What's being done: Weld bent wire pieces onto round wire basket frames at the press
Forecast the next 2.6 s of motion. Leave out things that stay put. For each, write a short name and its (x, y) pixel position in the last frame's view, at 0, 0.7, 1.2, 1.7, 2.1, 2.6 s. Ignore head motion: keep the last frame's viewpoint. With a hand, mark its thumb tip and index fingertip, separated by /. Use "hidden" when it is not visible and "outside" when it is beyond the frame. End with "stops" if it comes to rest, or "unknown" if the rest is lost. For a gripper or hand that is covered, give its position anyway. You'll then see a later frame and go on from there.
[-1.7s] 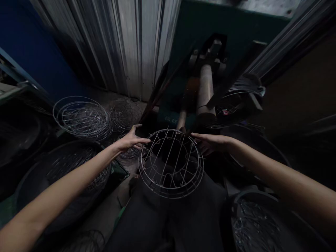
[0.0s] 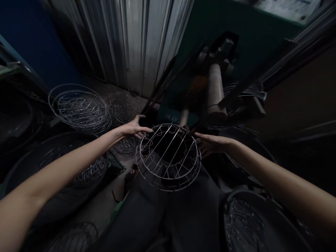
round wire basket frame: (169, 156) (165, 152) (162, 148) (162, 148) (163, 147) (166, 158)
left hand: (153, 131)/(146, 117) (155, 124)/(149, 110) (156, 121)/(152, 107) (156, 121)/(152, 107) (156, 121)/(152, 107) (153, 139)/(148, 113)
right hand: (193, 131)/(192, 147) (193, 133)/(189, 148) (192, 134)/(190, 148) (192, 133)/(187, 147) (198, 132)/(186, 143) (192, 153)/(189, 147)

